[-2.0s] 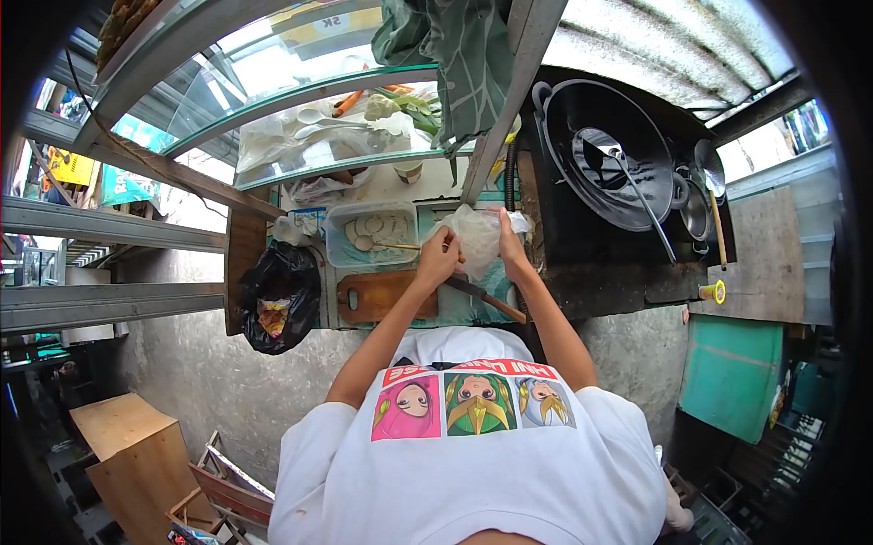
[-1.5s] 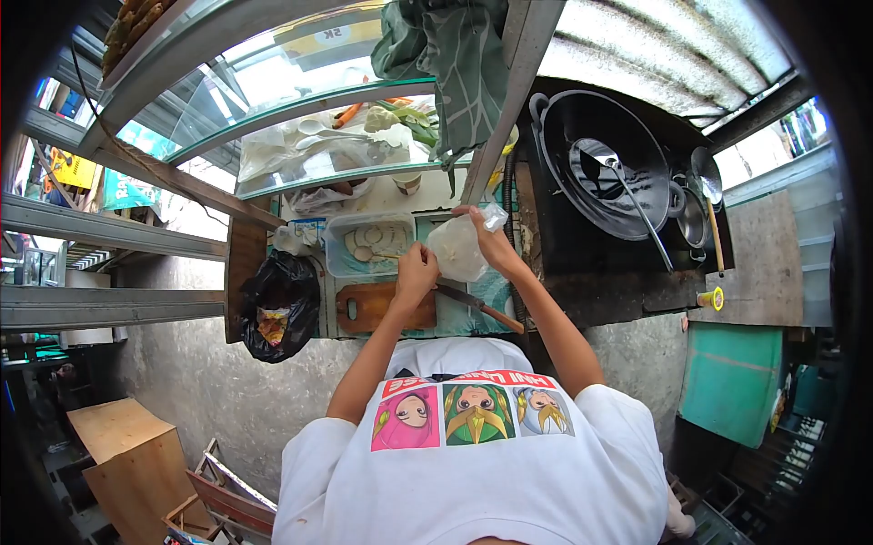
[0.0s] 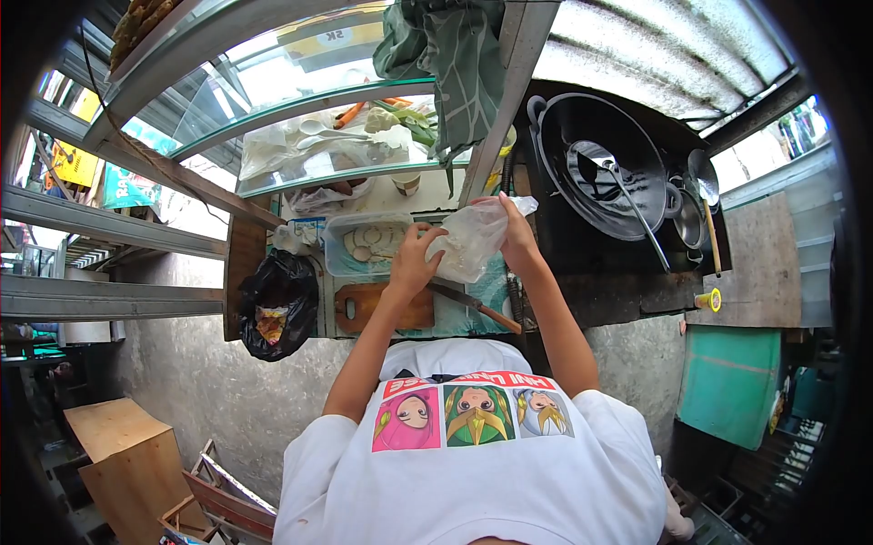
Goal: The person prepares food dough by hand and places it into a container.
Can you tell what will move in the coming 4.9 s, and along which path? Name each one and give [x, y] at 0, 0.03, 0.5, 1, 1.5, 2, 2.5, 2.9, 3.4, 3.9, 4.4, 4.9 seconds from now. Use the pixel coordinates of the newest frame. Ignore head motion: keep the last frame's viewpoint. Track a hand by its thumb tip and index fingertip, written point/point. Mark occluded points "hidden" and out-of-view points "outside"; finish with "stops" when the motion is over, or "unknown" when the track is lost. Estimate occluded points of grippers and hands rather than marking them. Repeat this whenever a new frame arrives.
thin clear plastic bag: [477, 232] [477, 232] [484, 236] [477, 235] [465, 235] [460, 239] [462, 239] [461, 241] [469, 236] [489, 230] [486, 229] [428, 241]
left hand: [441, 251]/[441, 235] [442, 251]/[444, 234] [442, 254]/[437, 248] [441, 257]/[435, 261] [424, 276]/[421, 281] [420, 281]/[419, 286] [430, 280]/[432, 285] [430, 283]/[433, 288] [434, 274]/[436, 279] [441, 258]/[436, 250] [435, 249]/[429, 246] [374, 268]/[373, 270]
right hand: [502, 193]/[474, 203] [503, 193]/[475, 202] [518, 197]/[492, 203] [496, 195]/[482, 206] [464, 200]/[478, 215] [458, 199]/[473, 218] [469, 196]/[477, 215] [469, 197]/[470, 209] [483, 195]/[483, 200] [517, 194]/[511, 200] [521, 193]/[510, 200] [459, 235]/[451, 231]

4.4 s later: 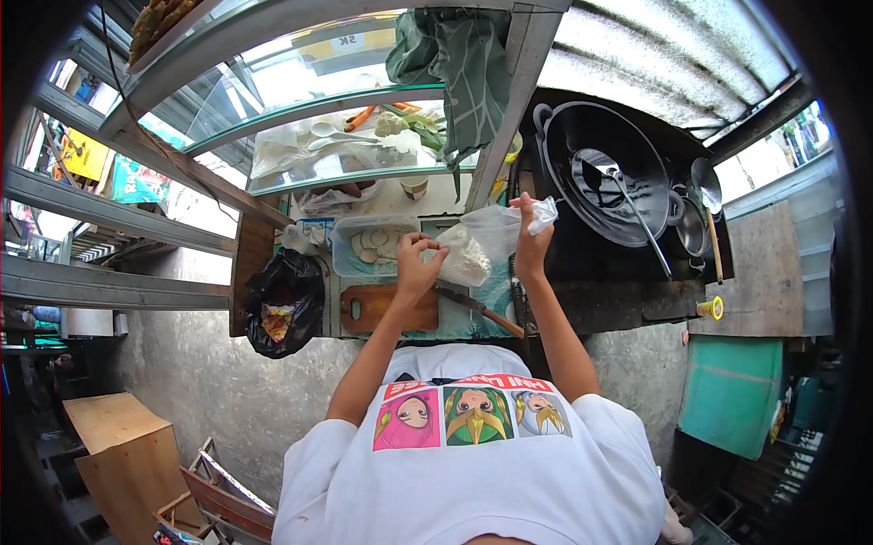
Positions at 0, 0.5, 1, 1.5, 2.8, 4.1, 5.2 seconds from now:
thin clear plastic bag: [491, 232] [435, 242] [261, 301] [296, 296] stops
left hand: [441, 251]/[435, 248] [381, 268]/[380, 270] [231, 327]/[229, 330] [293, 303]/[288, 305] [447, 262]/[442, 270] [446, 244]/[440, 245] [447, 240]/[440, 239]
right hand: [525, 197]/[515, 205] [465, 237]/[457, 234] [490, 253]/[479, 249] [510, 243]/[500, 252] [486, 243]/[476, 245] [489, 244]/[495, 247] [504, 232]/[508, 237]

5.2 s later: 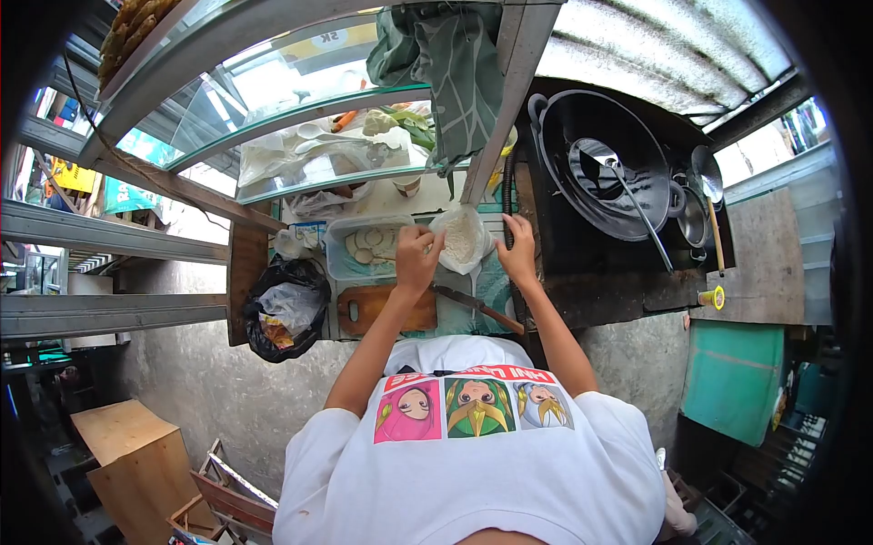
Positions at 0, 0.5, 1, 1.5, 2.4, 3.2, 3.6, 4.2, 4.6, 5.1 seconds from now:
wooden-handled knife: [479, 305] [479, 305] [479, 305] [464, 298] [445, 286] stops
left hand: [441, 241]/[435, 240] [426, 255]/[435, 270] [411, 268]/[422, 279] [385, 274]/[402, 284] [327, 278]/[353, 285] [267, 305]/[280, 286] [243, 331]/[235, 312] [206, 313]/[218, 290] [171, 322]/[165, 297] [218, 302]/[225, 287]
right hand: [500, 230]/[504, 234] [472, 284]/[483, 284] [499, 282]/[503, 280] [477, 284]/[482, 276] [453, 301]/[464, 299] [249, 331]/[238, 317] [225, 310]/[214, 303] [198, 292]/[178, 288] [283, 285]/[274, 255] [409, 202]/[421, 192]

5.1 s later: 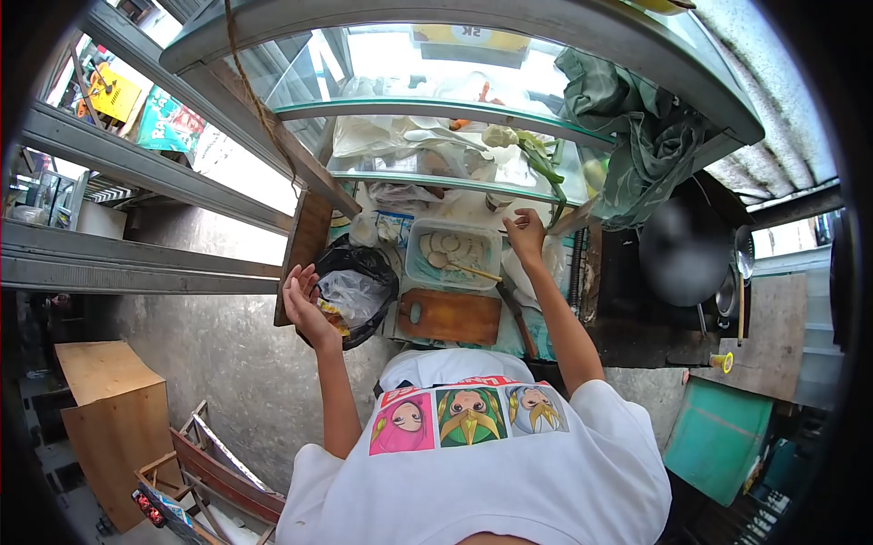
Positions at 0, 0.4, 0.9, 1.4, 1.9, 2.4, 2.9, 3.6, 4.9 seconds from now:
left hand: [291, 281]/[299, 265] [305, 271]/[314, 259] [319, 266]/[331, 258] [327, 261]/[341, 254] [333, 260]/[345, 256] [340, 250]/[342, 245] [369, 262]/[389, 266] [334, 283]/[322, 263] [408, 264]/[407, 249]
right hand: [504, 220]/[516, 213] [486, 206]/[513, 191] [487, 198]/[503, 190] [485, 202]/[501, 192] [484, 206]/[505, 194] [497, 217]/[520, 205] [397, 310]/[393, 278] [435, 231]/[433, 221] [490, 281]/[492, 277]

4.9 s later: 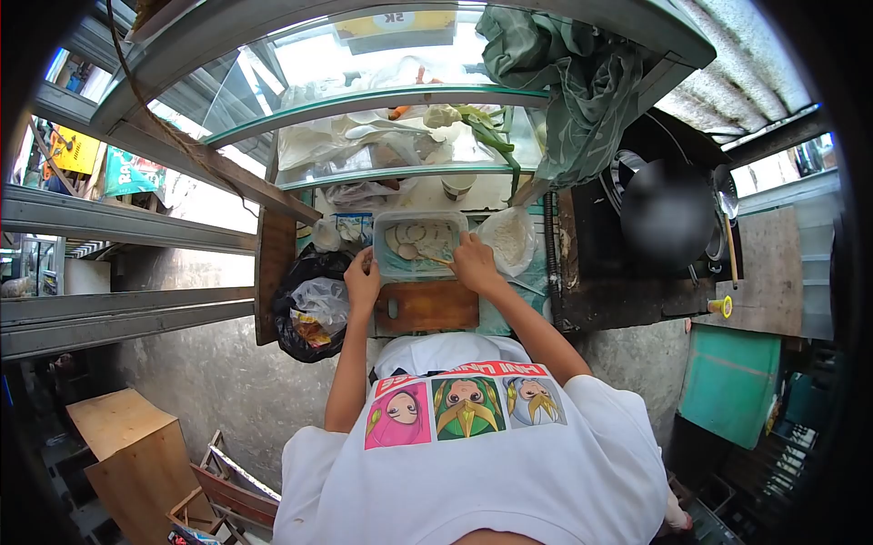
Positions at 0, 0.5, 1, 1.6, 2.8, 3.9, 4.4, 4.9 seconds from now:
white plastic spoon: [522, 283] [522, 283] [522, 283] [513, 284] [519, 249] [520, 241] [496, 255] [518, 240]
gold-colored spoon: [435, 259] [456, 228] stops
right hand: [459, 264]/[460, 260] [470, 209]/[477, 208] [534, 285]/[539, 277] [527, 296]/[529, 289] [533, 245]/[533, 254] [542, 238]/[534, 246] [501, 262]/[503, 257] [528, 248]/[529, 249]

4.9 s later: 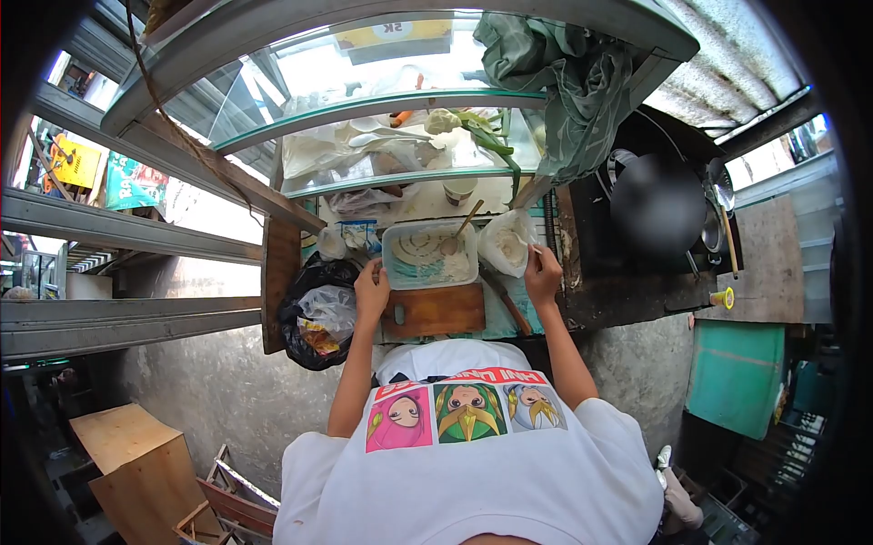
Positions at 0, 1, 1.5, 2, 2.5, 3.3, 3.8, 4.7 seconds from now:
white plastic spoon: [521, 241] [496, 244] [520, 245] [518, 241] [532, 247] [475, 254] [532, 244] [514, 250]
right hand: [531, 248]/[532, 249] [528, 248]/[521, 254] [525, 256]/[527, 252] [527, 249]/[529, 245] [548, 245]/[544, 251] [503, 254]/[502, 257] [543, 250]/[544, 246] [519, 261]/[518, 258]

